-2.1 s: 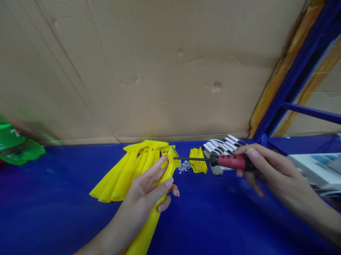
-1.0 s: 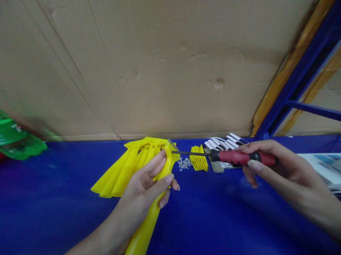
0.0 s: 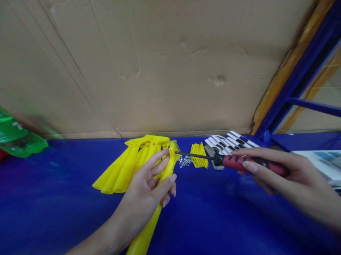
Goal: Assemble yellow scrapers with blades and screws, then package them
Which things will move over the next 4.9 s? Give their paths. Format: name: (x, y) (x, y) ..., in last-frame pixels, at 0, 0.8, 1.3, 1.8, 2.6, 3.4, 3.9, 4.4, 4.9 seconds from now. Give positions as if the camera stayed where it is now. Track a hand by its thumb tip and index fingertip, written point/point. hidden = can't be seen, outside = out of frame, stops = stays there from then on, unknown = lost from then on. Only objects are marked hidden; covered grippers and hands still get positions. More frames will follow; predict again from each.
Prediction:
yellow scraper with fitted blade: (159, 193) (161, 193) (166, 198) (166, 194) (195, 179) (211, 176) (183, 173) (175, 181) (177, 185)
red and black screwdriver: (234, 162) (244, 159) (242, 164) (235, 183) (227, 187) stops
black and white packaging card: hidden hidden hidden hidden hidden hidden (220, 150) (206, 177) (208, 179)
left hand: (186, 171)/(170, 150) (182, 165)/(168, 146) (185, 170)/(177, 154) (186, 169)/(173, 154) (217, 152)/(201, 139) (235, 153)/(223, 142) (193, 136)/(196, 135) (195, 148)/(180, 138) (202, 157)/(182, 138)
right hand: (238, 163)/(230, 155) (241, 148)/(240, 163) (230, 163)/(229, 163) (222, 172)/(219, 159) (261, 140)/(254, 135) unknown

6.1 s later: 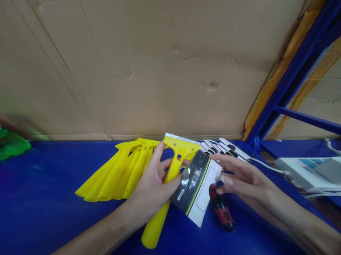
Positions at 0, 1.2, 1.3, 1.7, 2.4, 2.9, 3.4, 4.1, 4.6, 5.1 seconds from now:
yellow scraper with fitted blade: (166, 189) (180, 146) (179, 148) (179, 149) (194, 177) (206, 181) (205, 169) (108, 166) (56, 167) (45, 170)
black and white packaging card: (197, 187) (198, 184) (200, 175) (196, 179) (195, 171) (201, 158) (204, 128) (165, 129) (116, 135) (118, 143)
left hand: (196, 172)/(172, 140) (171, 129)/(174, 128) (172, 129)/(175, 129) (176, 132)/(176, 130) (196, 146)/(190, 142) (181, 129)/(195, 140) (202, 171)/(187, 147) (133, 182)/(134, 148) (93, 167)/(113, 153) unknown
right hand: (219, 176)/(211, 159) (208, 184)/(210, 192) (209, 177)/(208, 183) (205, 174)/(198, 170) (202, 169)/(206, 170) (206, 155)/(214, 159) (206, 129)/(215, 133) (158, 128)/(183, 115) (104, 133)/(124, 124) (105, 141)/(124, 131)

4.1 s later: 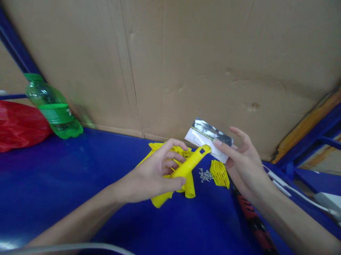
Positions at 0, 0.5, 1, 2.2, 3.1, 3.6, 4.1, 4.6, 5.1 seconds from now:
yellow scraper with fitted blade: (188, 167) (136, 157) (130, 158) (111, 168) (110, 163) stops
black and white packaging card: (209, 140) (164, 137) (164, 144) (131, 151) (129, 145) stops
yellow scraper handle: (189, 182) (189, 182) (189, 182) (189, 182) (189, 182) (189, 182) (187, 177) (190, 170) (209, 161)
left hand: (188, 183)/(186, 153) (146, 162)/(160, 152) unknown
right hand: (213, 140)/(228, 130) (161, 135)/(173, 129) (161, 142)/(172, 135) (155, 146)/(160, 147) (188, 146)/(186, 149) (234, 162)/(229, 163) (244, 164)/(238, 162) (241, 159)/(237, 160) (232, 148)/(229, 153)

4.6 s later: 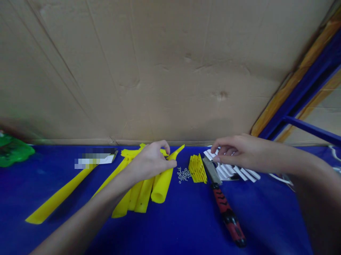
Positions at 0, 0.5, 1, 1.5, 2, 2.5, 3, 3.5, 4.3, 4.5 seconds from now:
yellow scraper handle: (166, 174) (181, 164) (178, 165) (174, 167) (174, 168) (174, 169) (175, 175) (173, 174) (170, 171) (173, 172)
silver metal blade: hidden hidden hidden hidden hidden (211, 167) (216, 155) (204, 155) (198, 160) (200, 162)
left hand: (173, 161)/(169, 156) (186, 164)/(183, 161) (193, 167)/(191, 165) (187, 169)/(187, 169) (187, 168)/(185, 169) (188, 170)/(184, 175) (191, 178)/(188, 171) (188, 178)/(188, 166) (180, 172)/(184, 155) (180, 174)/(189, 160)
right hand: (212, 157)/(211, 156) (199, 149)/(200, 152) (208, 155)/(212, 159) (216, 167)/(208, 163) (218, 174)/(210, 166) (218, 173)/(207, 164) (222, 158)/(212, 141) (211, 161)/(199, 150) (196, 173)/(203, 168) (198, 175)/(204, 170)

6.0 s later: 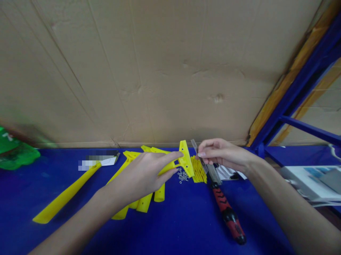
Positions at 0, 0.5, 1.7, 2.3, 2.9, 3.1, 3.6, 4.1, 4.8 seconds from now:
yellow scraper handle: (167, 168) (168, 169) (168, 171) (170, 175) (167, 175) stops
silver metal blade: (199, 156) (195, 158) (194, 164) (196, 171) (192, 171) stops
small yellow clamp plate: hidden hidden hidden hidden hidden hidden hidden (204, 167) (203, 140)
left hand: (176, 169)/(181, 155) (175, 170)/(183, 157) (179, 171)/(182, 166) (180, 179)/(183, 174) (174, 178)/(176, 174) stops
right hand: (195, 156)/(202, 152) (191, 160)/(197, 153) (188, 168)/(192, 161) (186, 173)/(194, 167) (184, 174)/(189, 169) (182, 171)/(190, 170) (205, 165)/(203, 164) (205, 167)/(201, 162) (205, 143)/(206, 141)

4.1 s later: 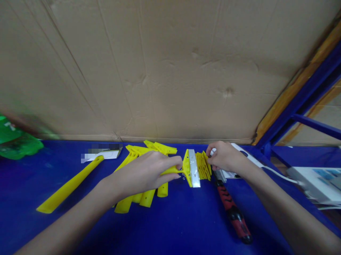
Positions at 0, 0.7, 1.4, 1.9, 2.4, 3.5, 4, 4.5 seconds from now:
yellow scraper handle: (169, 171) (169, 171) (169, 171) (164, 165) (159, 161) (163, 165) (168, 168) (169, 168)
silver metal blade: (194, 169) (194, 168) (194, 169) (188, 163) (184, 158) (188, 162) (196, 165) (196, 167)
small yellow clamp plate: (208, 164) (209, 136) (207, 174) (207, 174) (196, 182) (200, 156) (188, 165) (189, 166)
left hand: (177, 175)/(177, 171) (178, 176)/(177, 171) (177, 175)/(178, 171) (174, 168)/(172, 166) (169, 164)/(170, 161) (172, 168)/(171, 164) (176, 172)/(176, 169) (176, 173)/(185, 170)
right hand: (208, 164)/(205, 158) (211, 139)/(212, 138) (213, 137)/(212, 137) (209, 182)/(213, 177) (198, 194)/(199, 180) (194, 167)/(204, 168) (185, 174)/(193, 168) (183, 174)/(190, 171)

